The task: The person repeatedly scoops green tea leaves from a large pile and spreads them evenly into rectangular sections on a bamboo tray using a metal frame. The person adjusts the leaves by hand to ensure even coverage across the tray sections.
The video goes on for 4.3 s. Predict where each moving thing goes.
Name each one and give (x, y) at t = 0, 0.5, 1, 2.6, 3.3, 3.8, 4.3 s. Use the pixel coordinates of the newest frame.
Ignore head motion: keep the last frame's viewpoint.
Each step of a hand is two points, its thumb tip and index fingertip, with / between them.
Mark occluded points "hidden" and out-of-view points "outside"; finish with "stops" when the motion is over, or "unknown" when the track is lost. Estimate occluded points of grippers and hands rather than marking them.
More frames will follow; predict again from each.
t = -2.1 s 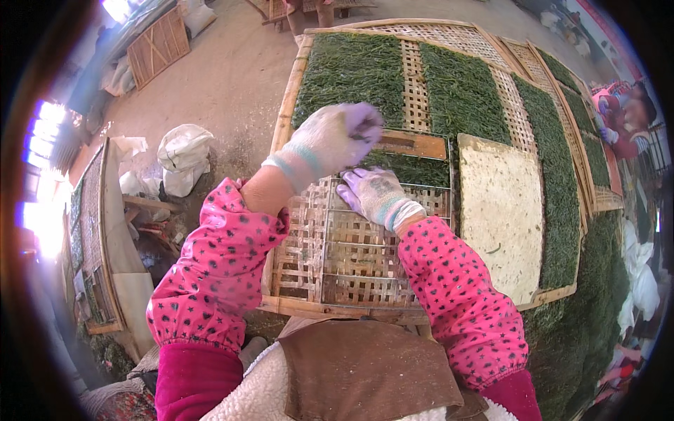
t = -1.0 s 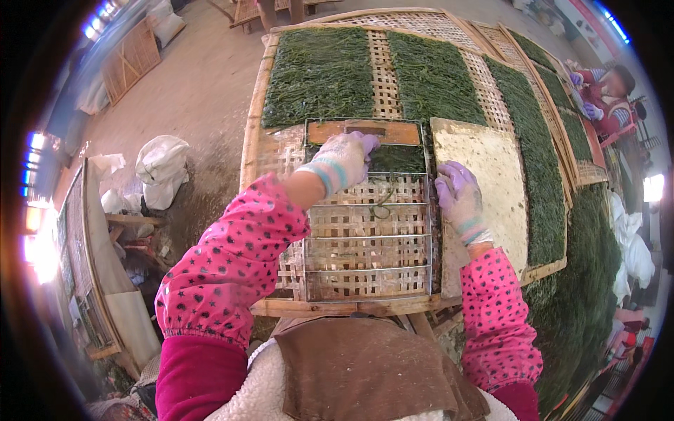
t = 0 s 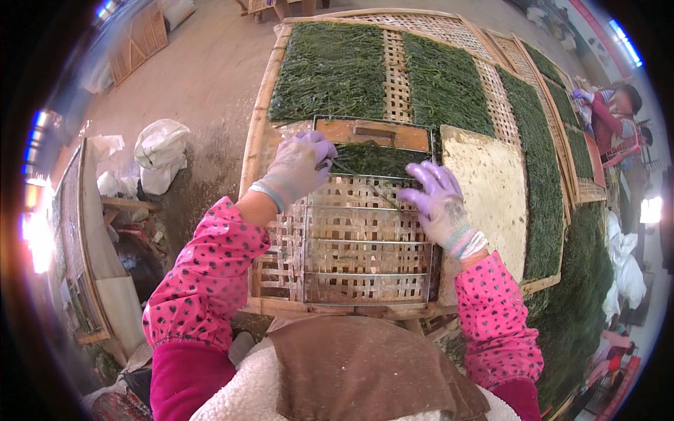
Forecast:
wooden press board with handle: (373, 134) (373, 134) (363, 133) (489, 285) stops
small tuft of green leaves: hidden hidden hidden (485, 379) (512, 374) hidden hidden
left hand: (324, 166)/(330, 155) (331, 152)/(333, 141) (314, 149)/(311, 135) (359, 134)/(360, 120) (485, 221)/(488, 209) (483, 223)/(485, 209) (485, 229)/(488, 217)
right hand: (415, 204)/(403, 193) (389, 166)/(380, 155) (421, 146)/(410, 129) (486, 370)/(493, 372) (498, 395)/(505, 382) (502, 383)/(515, 375) (506, 391)/(516, 386)

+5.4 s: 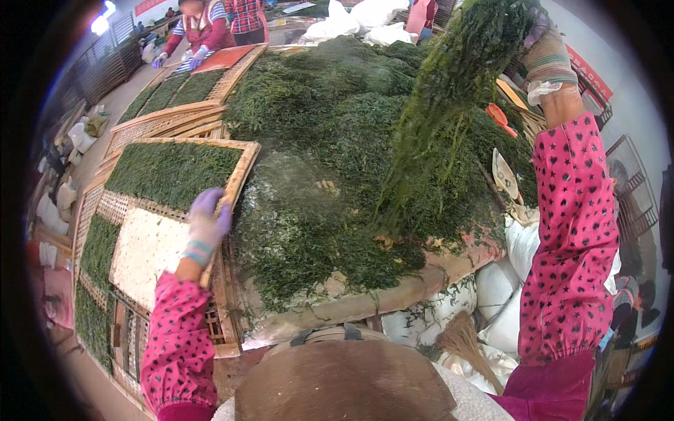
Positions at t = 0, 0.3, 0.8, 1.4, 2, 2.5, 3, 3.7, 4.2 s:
long bundle of green strands: (458, 84) (464, 42) (448, 76) (431, 75) (439, 88) (427, 144) (447, 110) (380, 80) (405, 156)
left hand: (224, 204)/(221, 191) (402, 137)/(414, 110) (293, 259)/(297, 243) (344, 198)/(340, 185) (353, 138)/(414, 173) (435, 79)/(450, 92) (501, 70)/(501, 73) outside (389, 122)/(425, 150)
right hand: (515, 23)/(517, 5) (521, 14)/outside (521, 11)/outside (506, 17)/(510, 2) (506, 51)/(508, 33) (449, 235)/(439, 218) (399, 191)/(403, 166) (397, 224)/(392, 221) (493, 62)/(486, 43)

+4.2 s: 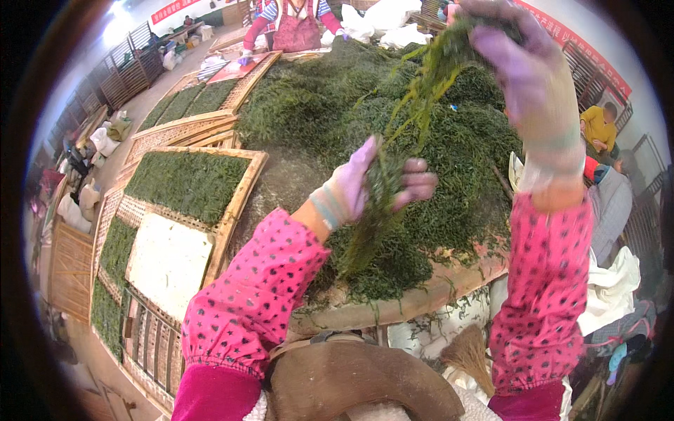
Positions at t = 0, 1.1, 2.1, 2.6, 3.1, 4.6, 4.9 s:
long bundle of green strands: (388, 174) (353, 107) (91, 360) (146, 355) (149, 342) (148, 324) (148, 324)
left hand: (379, 133)/(421, 163) outside unknown
right hand: (481, 52)/(470, 28) (346, 240)/(338, 231) (99, 348)/(109, 352) (144, 332)/(148, 333) (145, 323)/(149, 319) (286, 233)/(295, 203) (301, 234)/(307, 213)

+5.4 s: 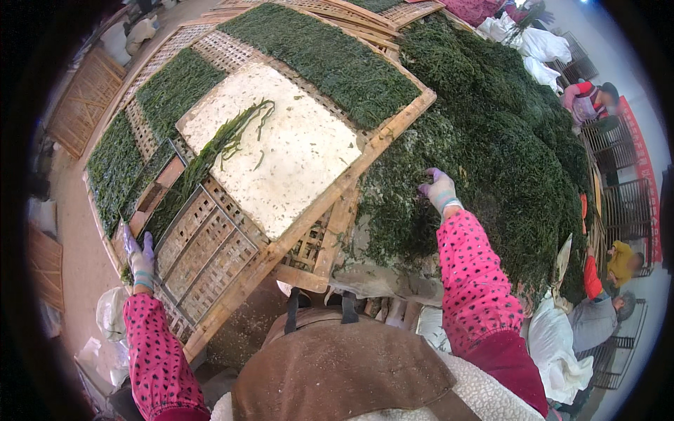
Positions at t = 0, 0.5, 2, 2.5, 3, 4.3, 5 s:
long bundle of green strands: (185, 187) (185, 187) (161, 232) (185, 197) (160, 233) (144, 239) (149, 233)
small tuft of green leaves: (425, 177) (442, 128) hidden hidden hidden hidden hidden
left hand: (145, 234)/(124, 225) (144, 235)/(134, 222) (158, 253)/(152, 241) (126, 328)/(127, 329) (199, 203)/(193, 185) (215, 204)/(214, 189) (149, 226)/(143, 212)
right hand: (420, 188)/(428, 173) (452, 128)/(449, 105) (174, 230)/(167, 218) (167, 257)/(159, 240) (216, 184)/(211, 172) (138, 200)/(139, 195) (181, 222)/(173, 211)

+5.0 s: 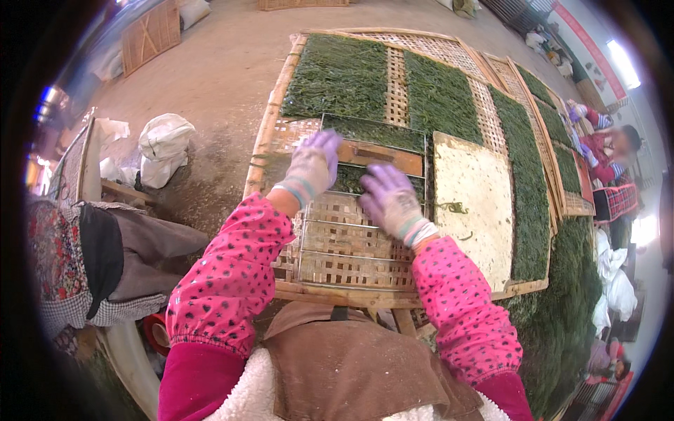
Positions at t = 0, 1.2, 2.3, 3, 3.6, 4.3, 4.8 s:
wooden press board with handle: (377, 157) (377, 157) (377, 157) (376, 159) (352, 184) (381, 178) (456, 251)
long bundle of green strands: (351, 179) (343, 177) (378, 186) (378, 186) (378, 186) (378, 186) hidden
left hand: (332, 159)/(341, 144) (396, 201)/(401, 192) (341, 188)/(357, 167) (324, 171)/(329, 156) (316, 157)/(320, 142) (338, 143)/(348, 136) (496, 274)/(512, 267)
right hand: (368, 197)/(370, 180) (340, 199)/(348, 193) (452, 213)/(451, 202) (414, 182)/(406, 172) (388, 193)/(378, 179) (396, 220)/(402, 202) (466, 401)/(470, 397)

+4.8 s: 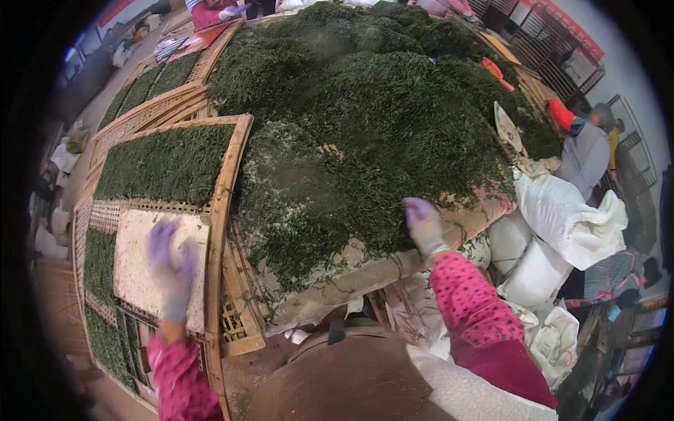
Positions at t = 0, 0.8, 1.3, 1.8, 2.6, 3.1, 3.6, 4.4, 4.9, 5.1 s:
large clump of green strands: hidden hidden (396, 170) (379, 72) (343, 36) outside (260, 41) (406, 69) (382, 42) (398, 13)
left hand: (187, 247)/(177, 229) (376, 222)/(368, 182) (378, 157)/(375, 139) (368, 20)/(374, 13) outside unknown
right hand: (408, 209)/(404, 202) (432, 225)/(432, 217) (437, 224)/(436, 216) (435, 224)/(435, 218) (370, 211)/(367, 208) (353, 197)/(351, 168) (368, 176)/(360, 163) (451, 6)/(403, 8) (389, 176)/(386, 167) (411, 223)/(407, 215)

